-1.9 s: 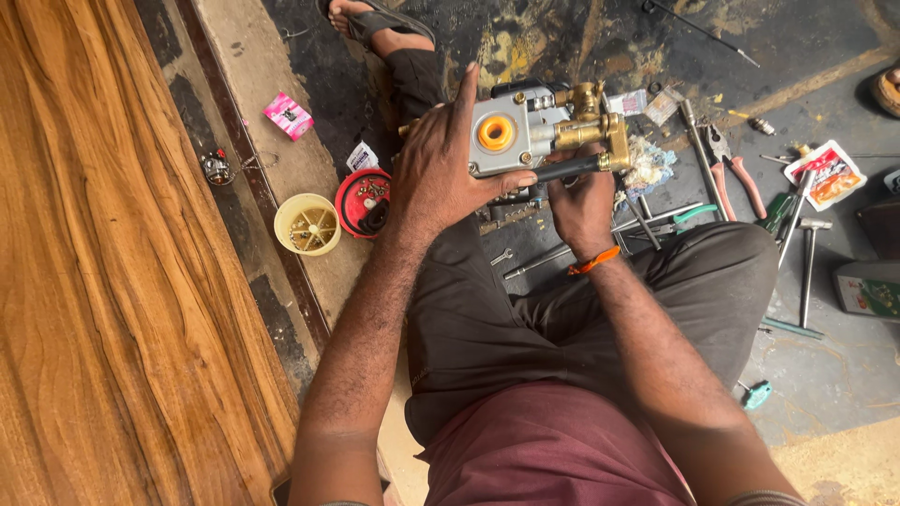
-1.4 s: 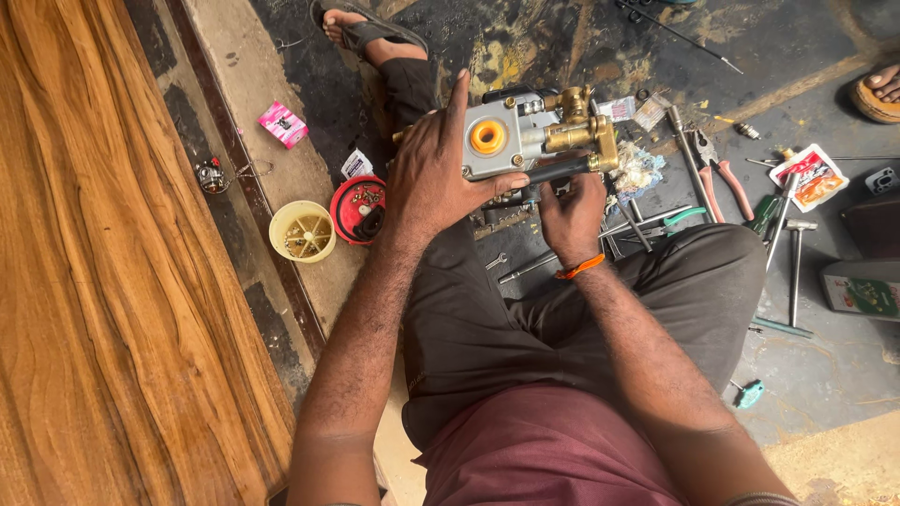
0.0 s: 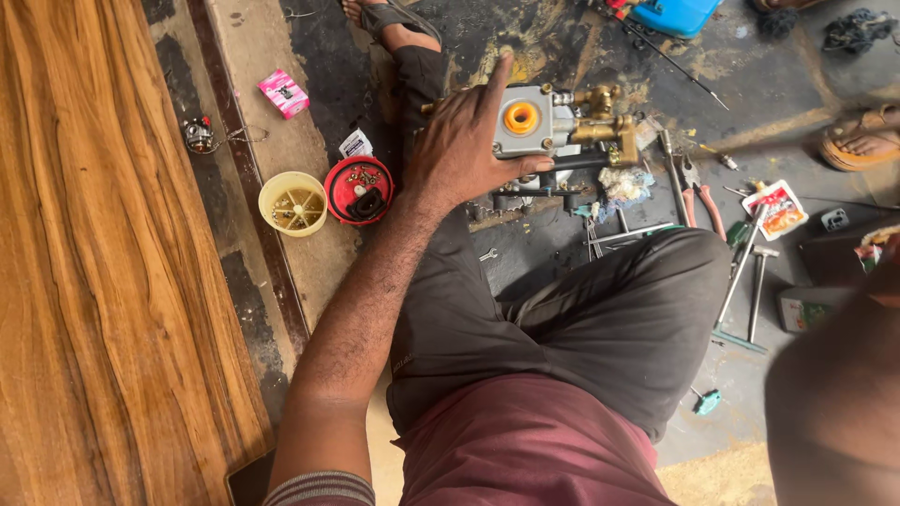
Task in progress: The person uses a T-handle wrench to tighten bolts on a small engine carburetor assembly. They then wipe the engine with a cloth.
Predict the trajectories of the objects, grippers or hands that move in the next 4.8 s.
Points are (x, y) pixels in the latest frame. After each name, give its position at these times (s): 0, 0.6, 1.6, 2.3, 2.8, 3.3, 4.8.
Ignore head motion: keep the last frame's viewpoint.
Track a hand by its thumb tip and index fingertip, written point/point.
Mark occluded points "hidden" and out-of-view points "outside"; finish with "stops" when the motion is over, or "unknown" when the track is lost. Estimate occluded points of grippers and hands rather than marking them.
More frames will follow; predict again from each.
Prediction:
long steel T-handle wrench: (787, 129) (674, 107) (673, 112) (627, 121) (650, 108) (645, 110) (650, 124)
left hand: (547, 173)/(499, 55) (548, 171)/(508, 83) (547, 170)/(517, 87) (553, 170)/(522, 86) (563, 161)/(527, 84) (565, 161)/(524, 71) (562, 167)/(530, 84)
right hand: outside (726, 12)/(695, 111) (720, 105)/(665, 81) (625, 161)/(629, 158) (633, 77)/(633, 29) (655, 64)/outside (644, 107)/(659, 42)

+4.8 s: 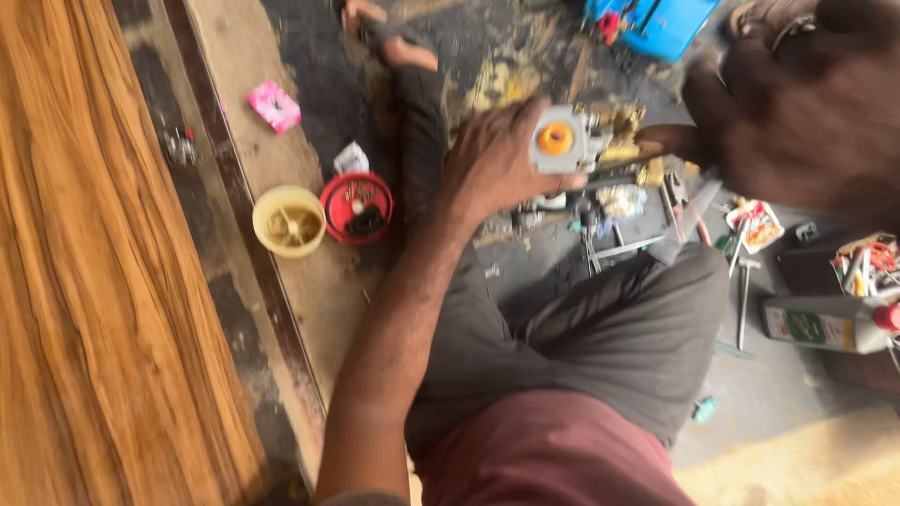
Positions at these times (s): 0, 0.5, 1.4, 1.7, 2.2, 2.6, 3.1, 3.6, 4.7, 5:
long steel T-handle wrench: (682, 150) (707, 145) (715, 139) (664, 158) (691, 138) (682, 139) (692, 138) (681, 145) (694, 129) (693, 140)
left hand: (581, 188)/(547, 107) (570, 190)/(539, 118) (562, 183)/(537, 106) (567, 185)/(537, 108) (580, 187)/(544, 114) (583, 180)/(545, 105) (580, 186)/(540, 102) stops
right hand: (678, 135)/(690, 73) (737, 51)/(626, 45) (863, 94)/outside (672, 143)/(656, 89) (757, 39)/(651, 32) (684, 151)/(683, 79) (726, 41)/(620, 81) (684, 126)/(682, 67) (806, 113)/outside (668, 149)/(712, 74)

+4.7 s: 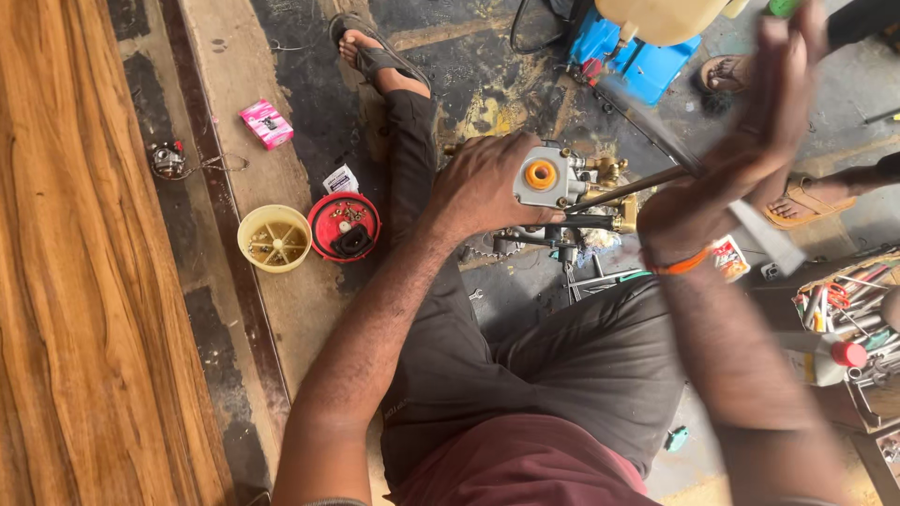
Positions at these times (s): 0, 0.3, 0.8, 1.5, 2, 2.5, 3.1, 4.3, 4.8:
long steel T-handle wrench: (668, 174) (667, 183) (623, 156) (667, 201) (671, 193) (672, 172) hidden (511, 301) (677, 327)
left hand: (559, 222)/(532, 151) (559, 219)/(535, 148) (566, 225)/(547, 143) (568, 229)/(547, 137) (569, 235)/(544, 147) (569, 225)/(539, 146) (511, 227)/(545, 136) (554, 192)/(547, 125) (557, 190)/(551, 98)
right hand: (765, 167)/(754, 44) (645, 189)/(684, 125) (627, 193)/(572, 167) (693, 226)/(632, 148) (680, 125)/(715, 139) (731, 106)/(732, 113) unknown

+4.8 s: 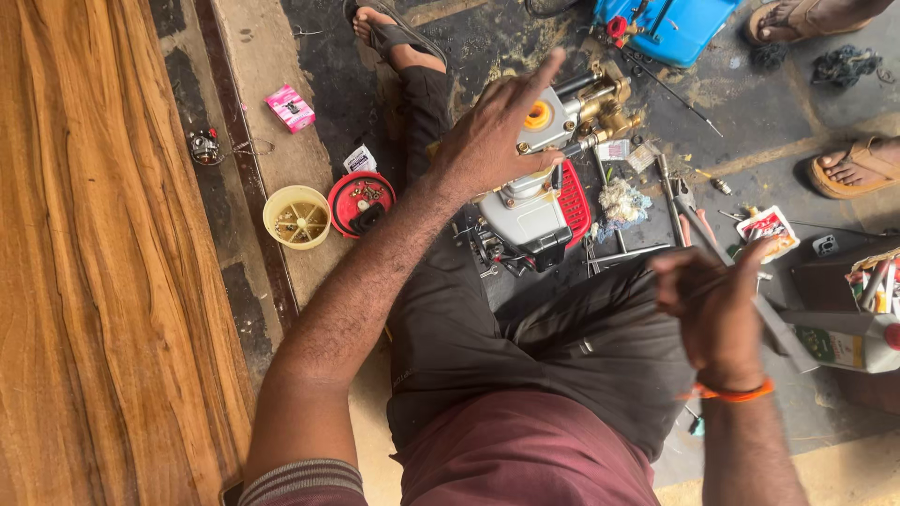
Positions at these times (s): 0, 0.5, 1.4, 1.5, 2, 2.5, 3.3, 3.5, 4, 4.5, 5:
small engine with brass pump assembly: (541, 171) (543, 162) (555, 171) (551, 168) (567, 171) (571, 174) (561, 169) (565, 173) (564, 171) (571, 178) (577, 176)
long steel T-handle wrench: (689, 302) (715, 139) (644, 158) (643, 161) (691, 126) (687, 150) (652, 149) (665, 170) (702, 143) (741, 156) (718, 191)
left hand: (562, 160)/(551, 62) (570, 160)/(542, 68) (586, 181)/(581, 79) (591, 184)/(587, 77) (610, 175)/(582, 73) (604, 184)/(585, 90) (599, 180)/(579, 82) (598, 182)/(578, 84) (610, 184)/(579, 77) (610, 188)/(582, 86) (621, 192)/(594, 86)
right hand: (779, 249)/(663, 279) outside/(777, 140) (644, 189)/(651, 117) (641, 202)/(654, 133) (680, 62)/(717, 61) (700, 152)/(677, 119) (676, 92)/(668, 45) (697, 184)/(639, 116) (682, 120)/(728, 92) (771, 228)/(667, 171) (757, 191)/(780, 107)

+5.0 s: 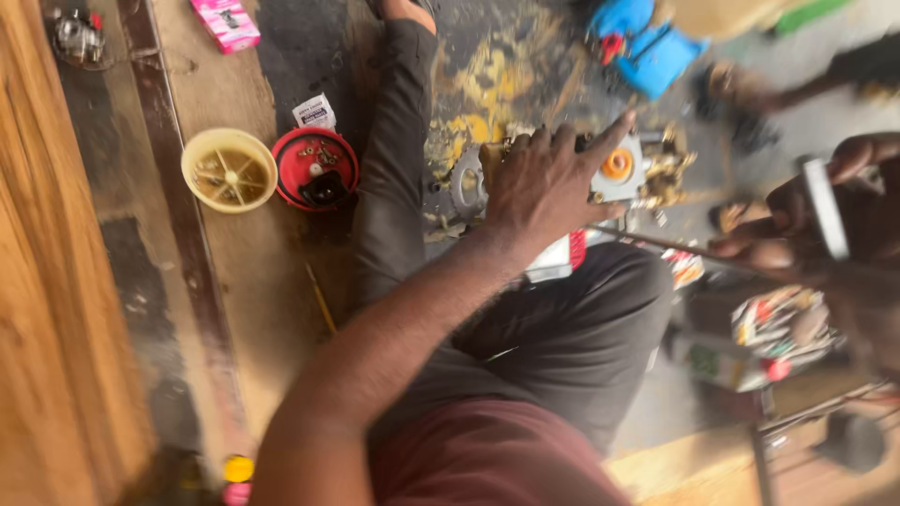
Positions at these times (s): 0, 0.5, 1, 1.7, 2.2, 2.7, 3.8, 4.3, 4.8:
long steel T-handle wrench: (731, 256) (723, 241) (745, 211) (745, 230) (758, 217) (753, 209) (748, 223) (736, 255) (730, 261)
left hand: (620, 226)/(626, 117) (606, 221)/(628, 112) (620, 222)/(627, 115) (629, 227)/(646, 118) (618, 222)/(636, 113) (624, 214)/(628, 104) (626, 220)/(654, 111) (626, 237)/(666, 126) (630, 241)/(667, 122)
right hand: (767, 264)/(808, 196) (757, 243)/(742, 194) (738, 223)/(768, 190) (764, 215)/(770, 192) (784, 141)/(786, 144) (798, 190)/(791, 191) (781, 169)/(776, 180) (802, 207)/(788, 221) (821, 227)/(800, 241)

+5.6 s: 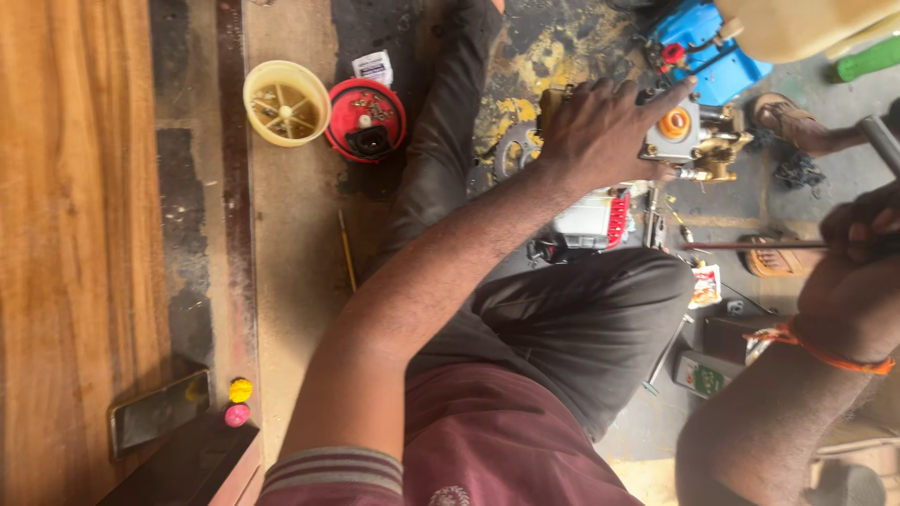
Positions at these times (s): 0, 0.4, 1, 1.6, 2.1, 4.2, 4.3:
small engine with brass pump assembly: (630, 169) (616, 172) (553, 135) (573, 150) (589, 164) (543, 134) (543, 134)
black smartphone: (160, 409) (160, 409) (160, 409) (160, 409) (160, 409) (230, 306) (258, 284)
left hand: (672, 182)/(694, 68) (677, 125)/(643, 73) (606, 67)/(561, 27) (532, 92)/(495, 90) (515, 126)/(498, 150) (259, 306)/(242, 296) (270, 291)/(263, 273)
right hand: (899, 220)/(874, 251) (687, 255)/(687, 264) (675, 235)/(672, 229) (652, 165)/(639, 160) (644, 160)/(660, 151) unknown

